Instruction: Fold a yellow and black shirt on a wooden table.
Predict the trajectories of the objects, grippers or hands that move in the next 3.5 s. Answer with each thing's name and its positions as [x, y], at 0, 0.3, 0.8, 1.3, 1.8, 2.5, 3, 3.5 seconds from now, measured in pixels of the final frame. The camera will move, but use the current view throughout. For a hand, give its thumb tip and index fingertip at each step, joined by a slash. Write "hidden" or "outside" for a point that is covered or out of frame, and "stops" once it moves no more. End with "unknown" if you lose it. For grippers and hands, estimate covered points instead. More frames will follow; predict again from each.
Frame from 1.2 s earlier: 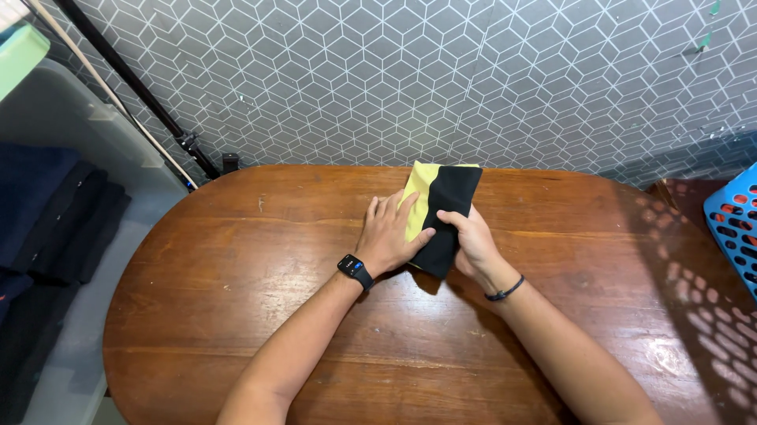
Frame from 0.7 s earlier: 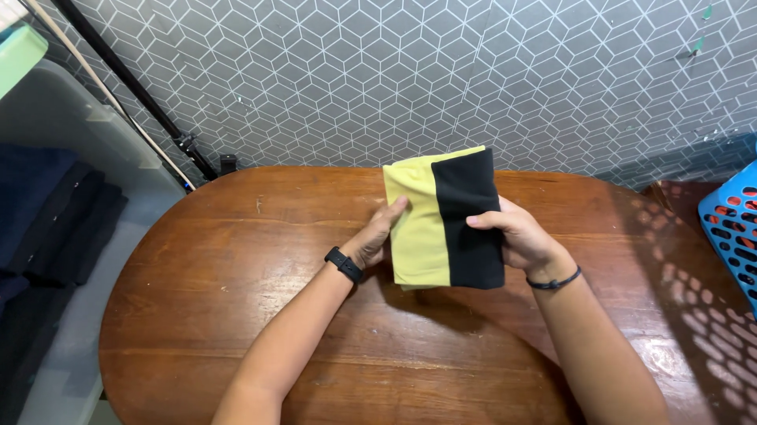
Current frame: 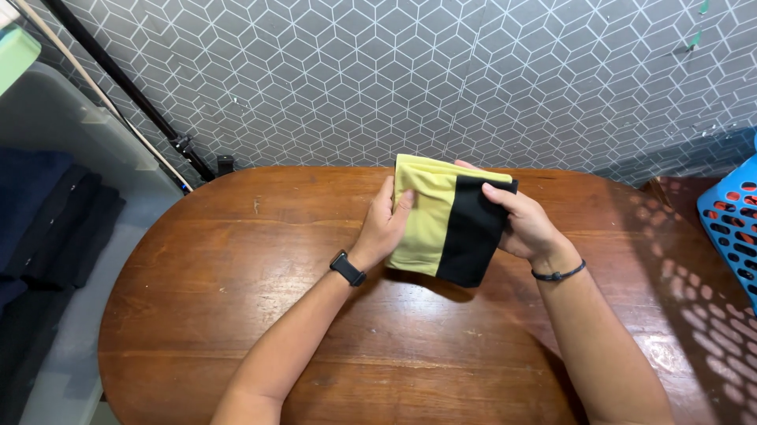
yellow and black shirt: [451, 220] [445, 222] [438, 234] [441, 237] [434, 232] [391, 156] [286, 157] [148, 194]
left hand: [413, 192]/[416, 184] [398, 185]/[404, 185] [391, 188]/[405, 187] [404, 200]/[411, 207] [401, 208]/[399, 195] [351, 172]/[363, 166] [300, 163]/[306, 157] [120, 213]/[126, 179]
right hand: [483, 188]/[457, 167] [476, 190]/[446, 170] [455, 211]/[426, 186] [476, 186]/[452, 193] [460, 208]/[449, 200] [404, 147]/[403, 113] [325, 146]/[310, 137] [255, 206]/[256, 194]

